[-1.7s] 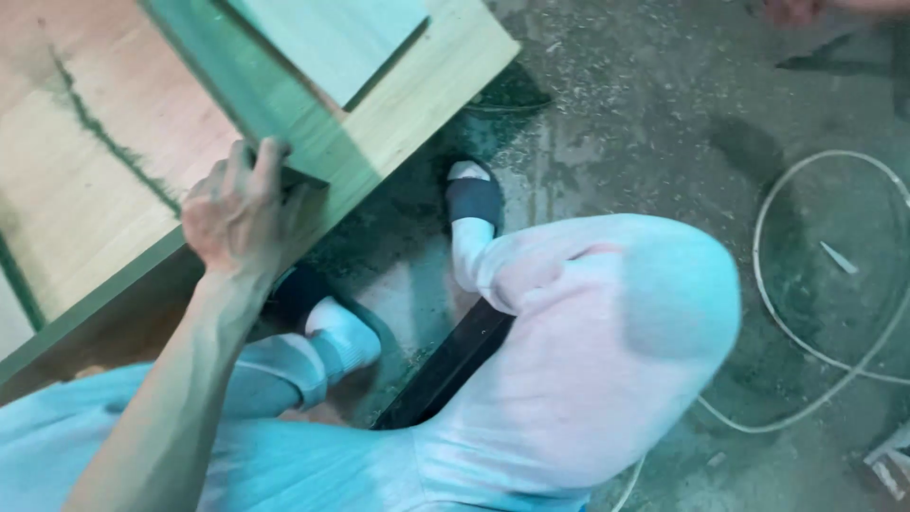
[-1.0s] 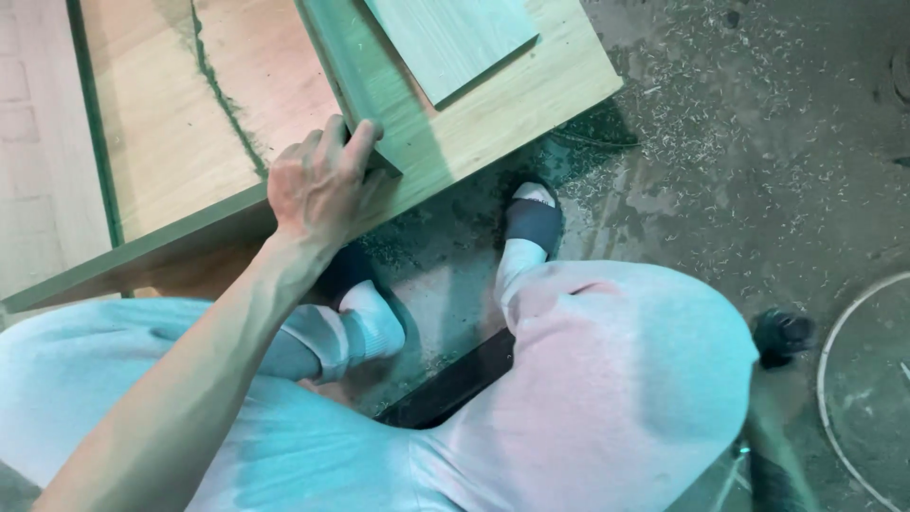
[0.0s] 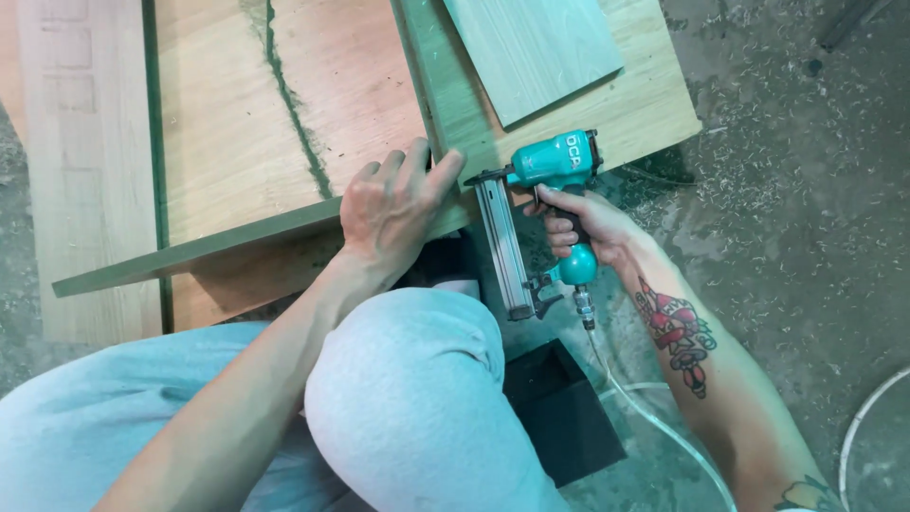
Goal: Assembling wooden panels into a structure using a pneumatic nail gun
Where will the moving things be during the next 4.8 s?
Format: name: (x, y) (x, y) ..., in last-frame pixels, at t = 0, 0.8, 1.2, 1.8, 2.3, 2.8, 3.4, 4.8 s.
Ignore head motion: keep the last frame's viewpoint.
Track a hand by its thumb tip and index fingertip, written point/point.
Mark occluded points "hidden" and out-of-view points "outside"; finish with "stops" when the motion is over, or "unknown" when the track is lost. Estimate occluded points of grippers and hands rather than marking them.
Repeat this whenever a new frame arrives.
teal pneumatic nail gun: (543, 206) (542, 207) (544, 208) (539, 206) (557, 200) (563, 197) (547, 204) (551, 198)
dark-edged wooden panel: (256, 253) (257, 251) (259, 250) (256, 250) (250, 255) (277, 231) (266, 241) (247, 247)
left hand: (432, 155)/(443, 169) (439, 155)/(444, 166) (439, 154)/(443, 167) (438, 155)/(442, 169) (441, 161)/(442, 163) (439, 151)/(446, 158) (441, 158)/(447, 160) (423, 160)/(447, 144)
right hand: (541, 188)/(537, 213) (536, 189)/(534, 210) (535, 188)/(535, 208) (537, 184)/(538, 207) (561, 165)/(552, 197) (563, 165)/(547, 195) (544, 176)/(534, 207) (548, 165)/(536, 200)

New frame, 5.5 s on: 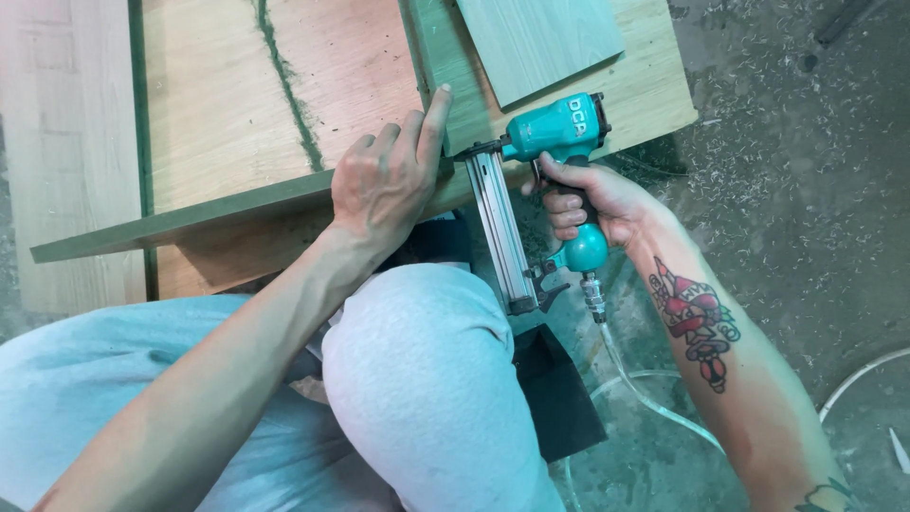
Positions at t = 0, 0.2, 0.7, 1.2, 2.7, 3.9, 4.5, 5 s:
dark-edged wooden panel: (235, 216) (239, 217) (232, 218) (231, 218) (239, 226) (230, 221) (218, 225) (273, 216)
long wooden panel with small sticker: (434, 57) (436, 60) (434, 58) (437, 60) (427, 87) (394, 24) (397, 15) (416, 26)
left hand: (422, 127)/(435, 80) (423, 127)/(436, 78) (422, 129)/(436, 81) (421, 125)/(437, 82) (435, 163)/(418, 144) (417, 155)/(417, 145) (408, 182)/(418, 157) (421, 194)/(404, 165)
right hand: (547, 155)/(533, 189) (548, 158)/(537, 189) (556, 146)/(530, 181) (557, 153)/(536, 186) (807, 484)/(814, 467) (433, 72)/(454, 66) (508, 128)/(505, 124) (468, 192)/(470, 170)

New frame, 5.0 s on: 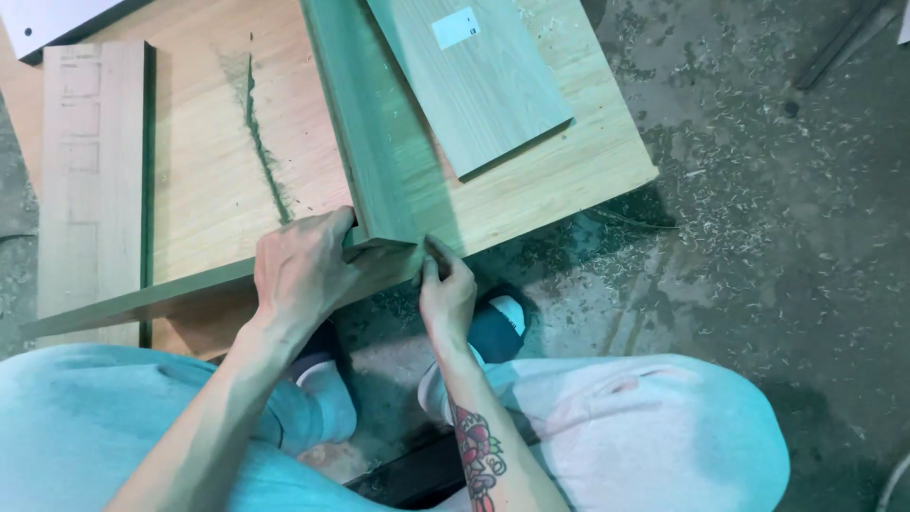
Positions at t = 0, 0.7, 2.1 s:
dark-edged wooden panel: (206, 296) (225, 271) (212, 292)
long wooden panel with small sticker: (355, 114) (361, 132) (323, 67)
left hand: (364, 266)/(344, 239) (377, 254)/(349, 239) (353, 225)/(362, 225)
right hand: (427, 259)/(430, 237) (416, 254)/(411, 237) (418, 265)/(417, 239)

